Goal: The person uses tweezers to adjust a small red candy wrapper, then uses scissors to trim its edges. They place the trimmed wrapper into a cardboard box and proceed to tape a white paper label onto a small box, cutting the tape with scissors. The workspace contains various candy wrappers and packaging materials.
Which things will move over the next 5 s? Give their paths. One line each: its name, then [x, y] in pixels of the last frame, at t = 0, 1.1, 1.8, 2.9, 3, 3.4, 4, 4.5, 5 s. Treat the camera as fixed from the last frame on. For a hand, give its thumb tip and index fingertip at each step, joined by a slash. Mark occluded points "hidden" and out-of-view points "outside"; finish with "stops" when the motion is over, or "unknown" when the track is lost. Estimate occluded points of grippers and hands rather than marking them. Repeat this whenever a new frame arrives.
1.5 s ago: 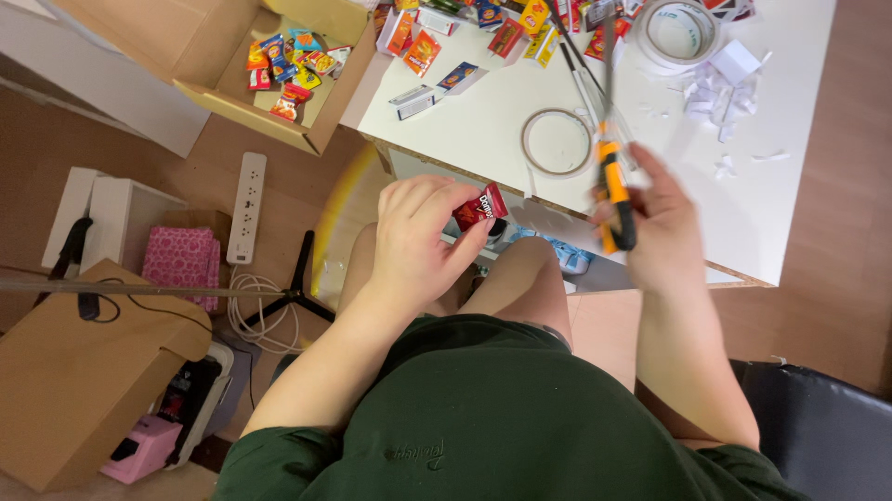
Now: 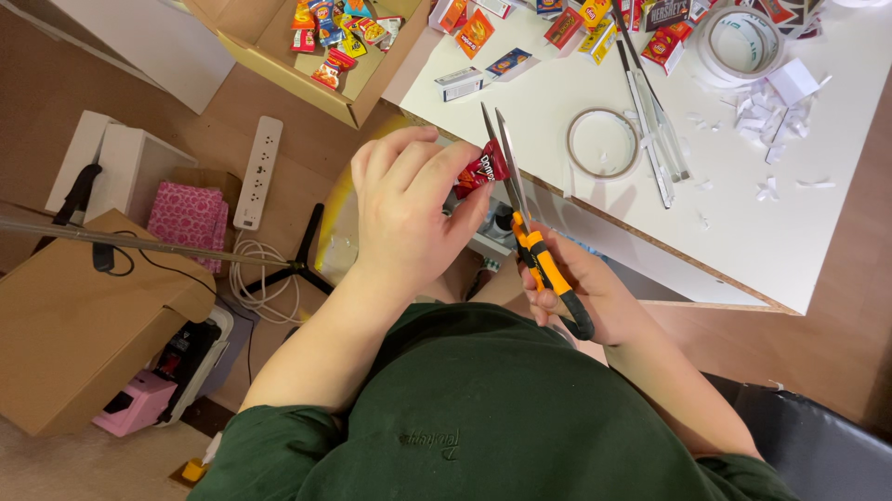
orange and black scissors: [520, 223] [557, 179] [613, 133] [611, 151] [624, 145] [627, 148] [608, 155] [597, 160] [579, 174]
small red Doritos packet: [481, 170] [501, 200] [541, 226] [532, 230] [536, 224] [536, 225] [527, 227] [533, 219] [523, 243]
left hand: [484, 174]/[474, 153] [504, 210]/[499, 184] [514, 229]/[519, 218] [510, 215]/[516, 224] [519, 232]/[511, 241] [520, 240]/[508, 253] [518, 232]/[526, 203] [513, 229]/[516, 227] [505, 226]/[505, 229]
right hand: [537, 305]/[522, 233] [550, 258]/[543, 198] [559, 212]/[584, 152] [553, 228]/[580, 170] [561, 224]/[588, 169] [559, 226]/[590, 168] [547, 235]/[572, 178] [542, 246]/[562, 188] [533, 259]/[549, 193]

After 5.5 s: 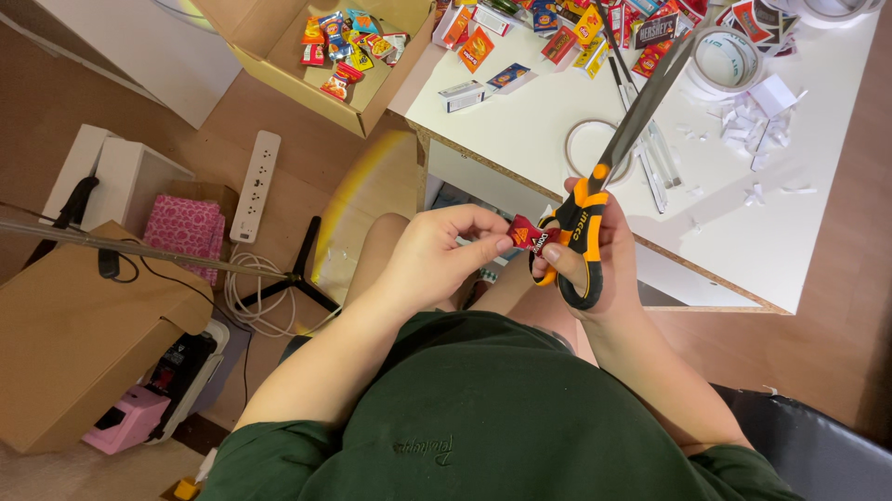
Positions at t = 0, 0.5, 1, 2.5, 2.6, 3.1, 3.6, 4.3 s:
orange and black scissors: [601, 173] [616, 170] [639, 165] [499, 242] [499, 242] [506, 240] [507, 237] [607, 176]
small red Doritos packet: [530, 237] [534, 225] [553, 217] [459, 188] [458, 190] [463, 195] [465, 200] [509, 241]
left hand: [507, 240]/[506, 235] [515, 236]/[521, 203] [521, 254]/[529, 207] [457, 183]/[461, 163] [460, 189]/[462, 167] [467, 192]/[467, 171] [470, 196]/[474, 175] [524, 269]/[518, 241]
right hand: [541, 249]/[565, 187] [551, 242]/[579, 182] [565, 234]/[597, 176] [508, 327]/[485, 289] [509, 334]/[487, 293] [502, 324]/[489, 285] [495, 312]/[498, 283] [526, 250]/[559, 187]

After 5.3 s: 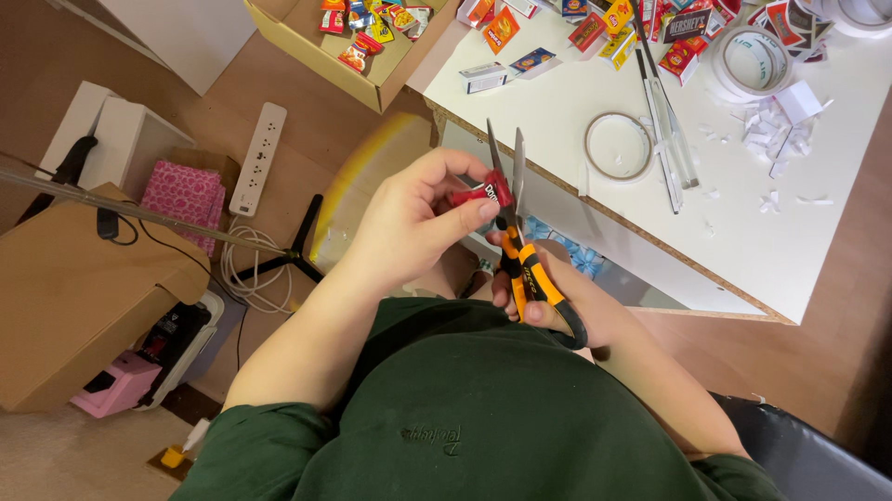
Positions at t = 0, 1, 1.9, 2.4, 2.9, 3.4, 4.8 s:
orange and black scissors: [514, 232] [521, 235] [615, 182] [627, 187] [624, 184] [614, 199] [596, 171]
small red Doritos packet: [482, 193] [483, 189] [513, 225] [519, 246] [525, 251] [524, 274] [506, 220]
left hand: [500, 205]/[491, 178] [493, 197]/[489, 171] [523, 237]/[523, 211] [537, 254]/[535, 239] [533, 250]/[531, 250] [527, 254]/[531, 282] [508, 233]/[517, 205]
right hand: [522, 312]/[490, 259] [515, 317]/[498, 260] [553, 260]/[556, 190] [542, 251]/[575, 188] [540, 252]/[569, 190] [541, 271]/[563, 201] [532, 247]/[550, 187]

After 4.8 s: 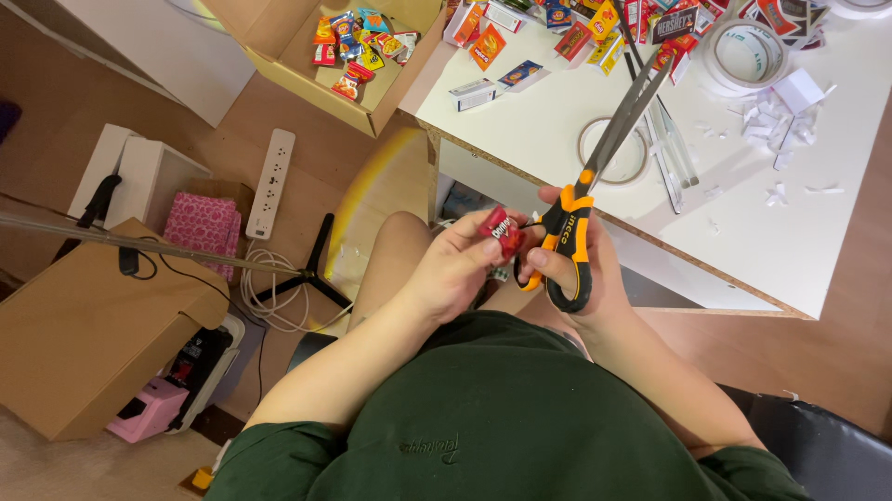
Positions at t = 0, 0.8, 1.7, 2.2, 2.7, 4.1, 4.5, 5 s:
small red Doritos packet: [502, 232] [508, 249] [509, 236] [507, 249] [509, 239] [501, 254] [504, 247] [497, 235]
left hand: [504, 245]/[511, 217] [504, 262]/[503, 226] [485, 237]/[476, 249] [492, 222]/[485, 240] [488, 236]/[479, 251] [485, 241]/[480, 252] [487, 256]/[475, 269] [508, 251]/[505, 233]
right hand: [528, 258]/[543, 197] [515, 262]/[539, 205] [522, 251]/[549, 200] [516, 257]/[538, 203] [522, 250]/[546, 196] [515, 260]/[538, 202] [520, 255]/[548, 200] [517, 244]/[550, 192]

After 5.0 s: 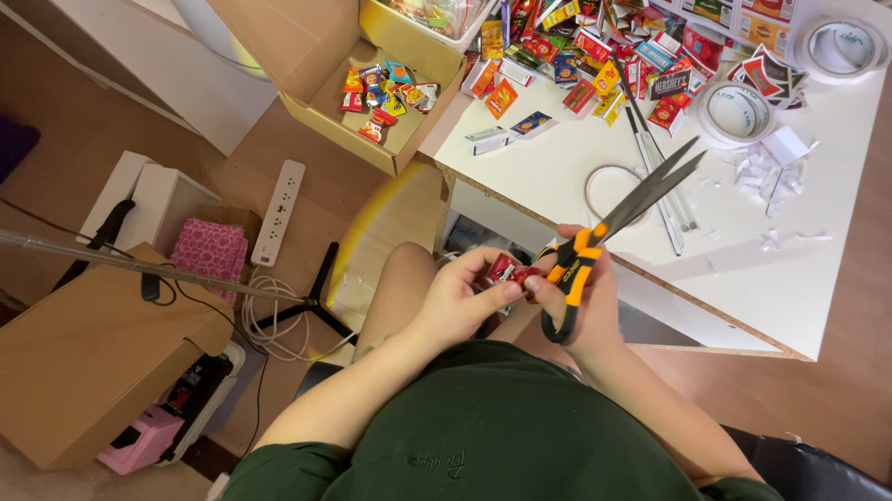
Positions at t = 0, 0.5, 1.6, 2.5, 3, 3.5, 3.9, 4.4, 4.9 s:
orange and black scissors: [601, 231] [586, 235] [582, 227] [592, 229] [565, 237] [512, 258] [491, 286] [490, 297] [512, 279]
small red Doritos packet: [510, 273] [502, 276] [483, 267] [378, 126] [383, 133] [389, 140] stops
left hand: [521, 288]/[517, 271] [511, 277]/[504, 278] [495, 286]/[494, 259] [402, 129]/[379, 107] [396, 122]/[365, 100] [485, 235]/[468, 187] [483, 252]/[475, 252] [482, 240]/[477, 233] [385, 173]/[397, 184]
right hand: [529, 282]/[560, 233] [519, 289]/[546, 240] [525, 289]/[541, 238] [535, 283]/[557, 236] [517, 293]/[536, 242] [492, 307]/[507, 254] [533, 348]/[466, 311] [548, 363]/[465, 326] [523, 352]/[504, 321]

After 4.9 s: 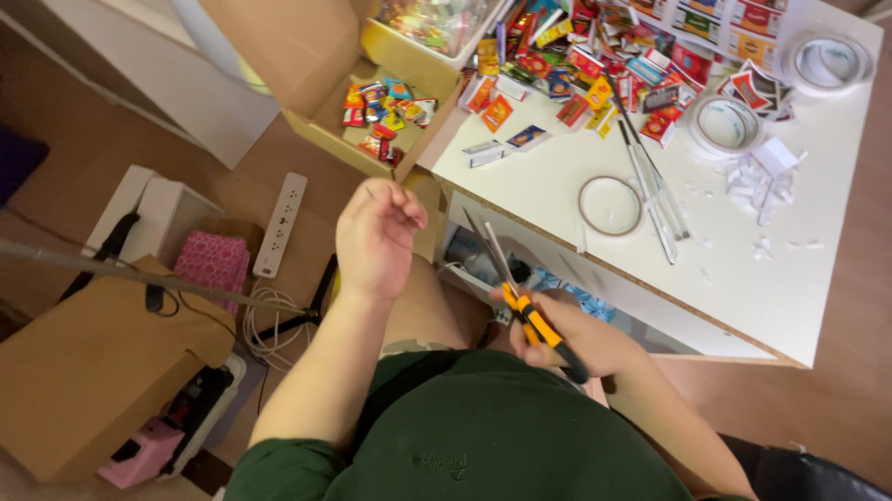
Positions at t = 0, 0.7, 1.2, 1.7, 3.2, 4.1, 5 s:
orange and black scissors: [510, 289] [706, 211] [692, 202] stops
yellow candy wrapper: [604, 120] [604, 120] [604, 120] [604, 120] [596, 124] [589, 137] [584, 127]
left hand: [384, 186]/[396, 197] [463, 219]/[464, 217] [458, 220]/[463, 218] [474, 211]/[491, 202] [453, 215]/[454, 210] [471, 212]/[465, 238] [449, 223]/[454, 212]
right hand: [521, 361]/[502, 331] [692, 255]/[720, 224] [680, 249]/[701, 228] [671, 237]/[689, 216] [595, 132]/[595, 123] [619, 132]/[613, 124] [493, 135]/[484, 125]

